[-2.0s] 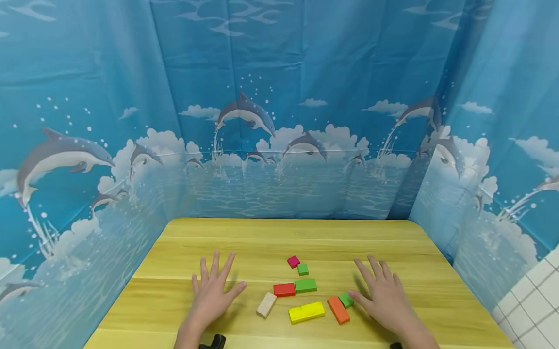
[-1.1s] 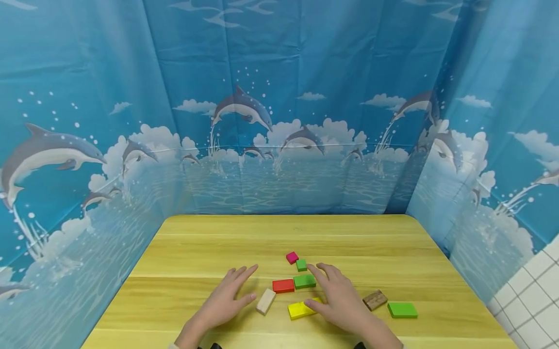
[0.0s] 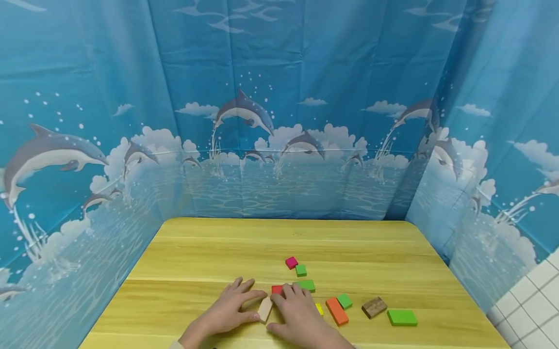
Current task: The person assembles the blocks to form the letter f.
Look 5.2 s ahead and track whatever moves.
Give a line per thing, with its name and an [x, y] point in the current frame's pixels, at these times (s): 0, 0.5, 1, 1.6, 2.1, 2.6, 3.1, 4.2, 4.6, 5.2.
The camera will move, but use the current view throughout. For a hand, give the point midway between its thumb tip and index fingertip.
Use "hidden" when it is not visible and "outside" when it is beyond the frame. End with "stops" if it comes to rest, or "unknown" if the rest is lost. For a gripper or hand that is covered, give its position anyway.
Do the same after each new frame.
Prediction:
pale wooden block: [266, 308] [266, 315] [270, 322] [275, 327] stops
long yellow block: [319, 309] [319, 309] [319, 309] [319, 309] [319, 309] [305, 323] [304, 324] [290, 309] [282, 303] [280, 295]
red rectangular block: [279, 289] [279, 289] [279, 289] [279, 289] [279, 289] [279, 289] [279, 289] [279, 289] [278, 282] [281, 276]
left hand: [272, 303] [274, 311] [278, 318] [283, 324] [279, 309] stops
right hand: [276, 314] [277, 318] [279, 324] [285, 327] [305, 310] [307, 316] [308, 315] [296, 299] [287, 291] [287, 284]

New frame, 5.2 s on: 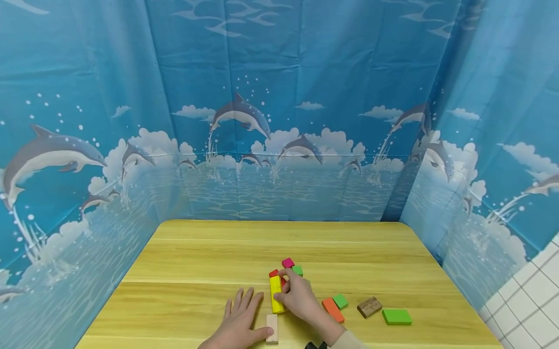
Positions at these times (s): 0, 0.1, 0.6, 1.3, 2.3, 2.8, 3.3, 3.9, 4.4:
right hand: [284, 285] [283, 285] [281, 288] [278, 290] [281, 288] [304, 282] [338, 281] [367, 288] [370, 300]

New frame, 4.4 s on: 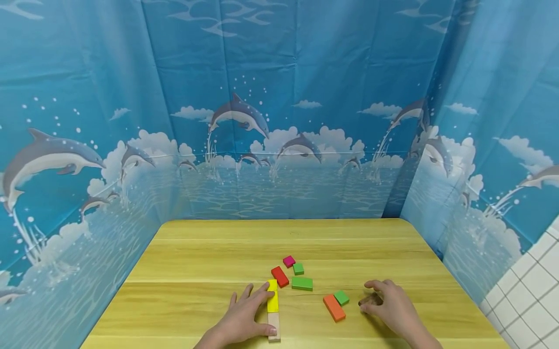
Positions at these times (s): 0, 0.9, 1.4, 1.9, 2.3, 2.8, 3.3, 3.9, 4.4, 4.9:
dark brown wooden block: [369, 302] [369, 302] [368, 297] [356, 289] [342, 283] [327, 280] [315, 276] [296, 269] [281, 263] [271, 264]
right hand: [370, 297] [369, 302] [369, 296] [359, 289] [345, 283] [329, 280] [318, 276] [298, 268] [284, 263] [275, 263]

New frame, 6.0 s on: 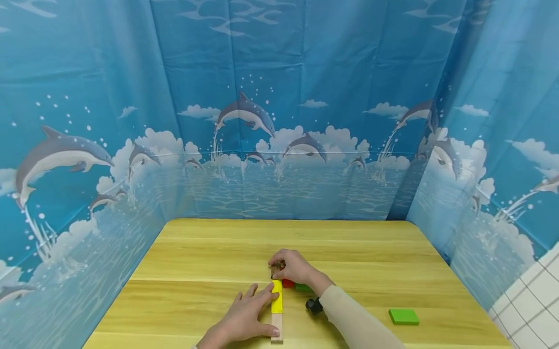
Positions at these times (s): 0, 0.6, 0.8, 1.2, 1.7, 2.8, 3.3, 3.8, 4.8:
red rectangular block: [286, 283] [286, 283] [286, 283] [286, 283] [286, 283] [286, 283] [290, 279] [290, 276] [272, 264]
right hand: [278, 271] [280, 271] [280, 272] [280, 272] [280, 272] [303, 274] [307, 278] [308, 279] [292, 283]

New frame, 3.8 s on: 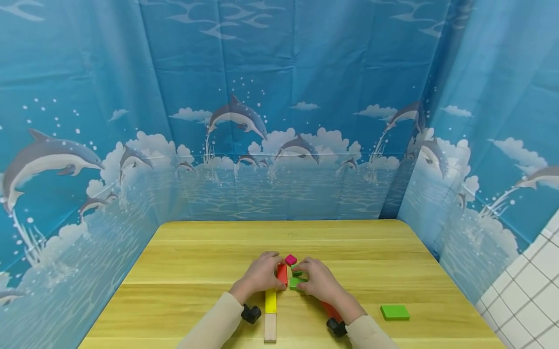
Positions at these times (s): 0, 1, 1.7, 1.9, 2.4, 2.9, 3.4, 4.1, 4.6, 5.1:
red rectangular block: [282, 274] [264, 263] [256, 273] [256, 274] [257, 273] [255, 272] [256, 270] [256, 269] [255, 269] [260, 270]
left hand: [295, 276] [277, 264] [269, 275] [270, 276] [272, 275] [265, 273] [266, 272] stops
right hand: [302, 279] [286, 283] [277, 284] [277, 284] [278, 284] [278, 285] [277, 284] [277, 284] [277, 285] [282, 276]

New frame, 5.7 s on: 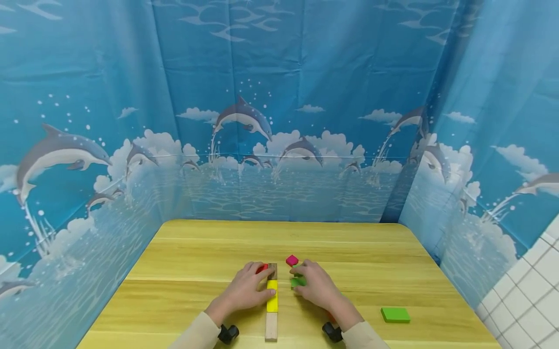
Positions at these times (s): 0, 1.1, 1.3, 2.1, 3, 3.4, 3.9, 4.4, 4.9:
green rectangular block: [298, 282] [299, 284] [298, 284] [288, 277] [284, 270] stops
left hand: [284, 279] [286, 286] [286, 286] [285, 286] [284, 289] stops
right hand: [300, 281] [304, 285] [303, 285] [295, 278] [292, 270] [291, 272] [291, 270] [295, 267] [310, 268]

